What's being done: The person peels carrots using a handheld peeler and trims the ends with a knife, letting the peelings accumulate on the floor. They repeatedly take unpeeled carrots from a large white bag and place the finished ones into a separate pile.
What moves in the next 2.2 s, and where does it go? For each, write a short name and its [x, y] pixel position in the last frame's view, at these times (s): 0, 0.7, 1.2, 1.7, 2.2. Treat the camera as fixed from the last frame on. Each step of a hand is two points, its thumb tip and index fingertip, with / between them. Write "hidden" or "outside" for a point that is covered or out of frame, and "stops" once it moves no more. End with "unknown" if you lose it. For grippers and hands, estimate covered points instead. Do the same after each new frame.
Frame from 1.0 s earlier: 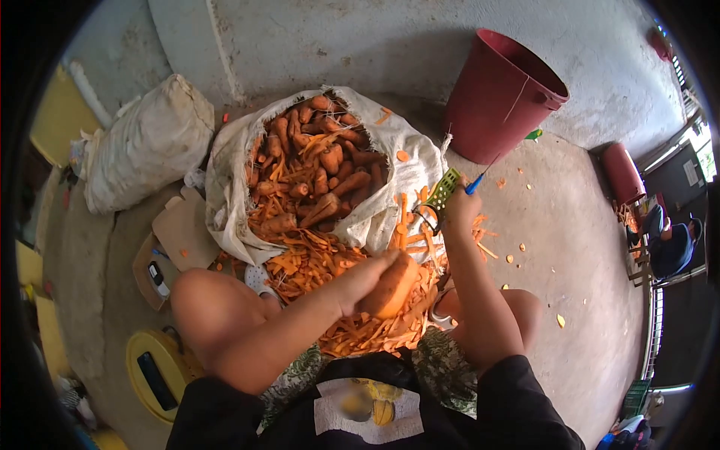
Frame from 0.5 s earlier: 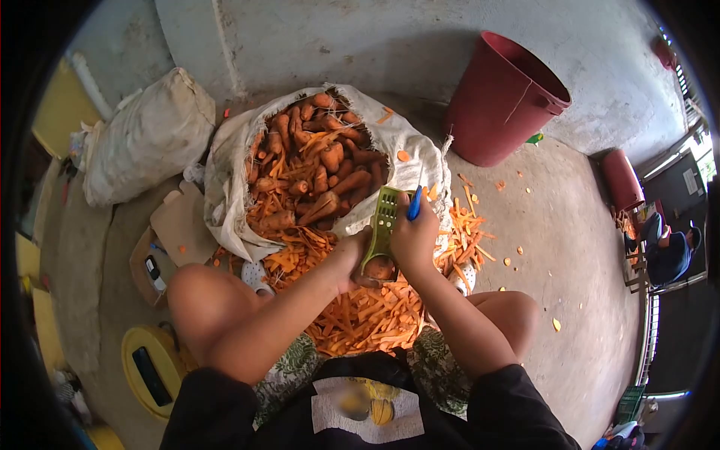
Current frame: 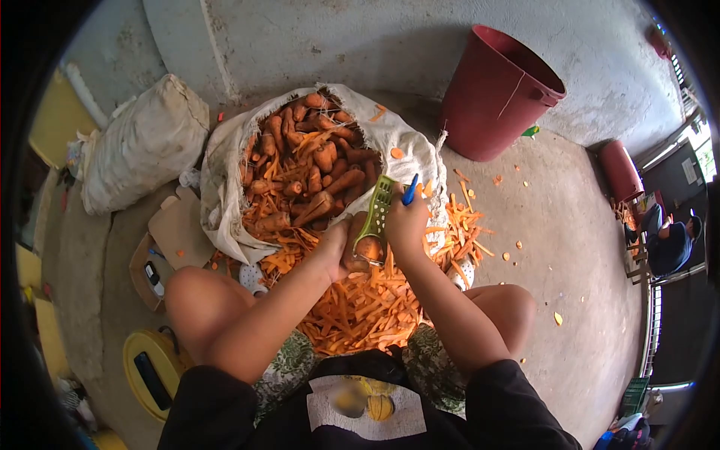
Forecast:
large carrot: [361, 242] [360, 250] [373, 290] [356, 259] [359, 262]
green handheld peeler: [376, 217] [384, 221] [423, 201] [359, 231] [423, 191]
blue-handled knife: [412, 186] [431, 186] [451, 183] [399, 190] [466, 174]
left hand: [356, 215]/[376, 219] [352, 219]/[373, 225] [372, 247]/[389, 263] [350, 227]/[371, 233] [358, 230]/[379, 244]
right hand: [396, 185]/[394, 199] [405, 186]/[399, 204] [439, 183]/[434, 193] [379, 190]/[379, 203] [447, 171]/[436, 184]

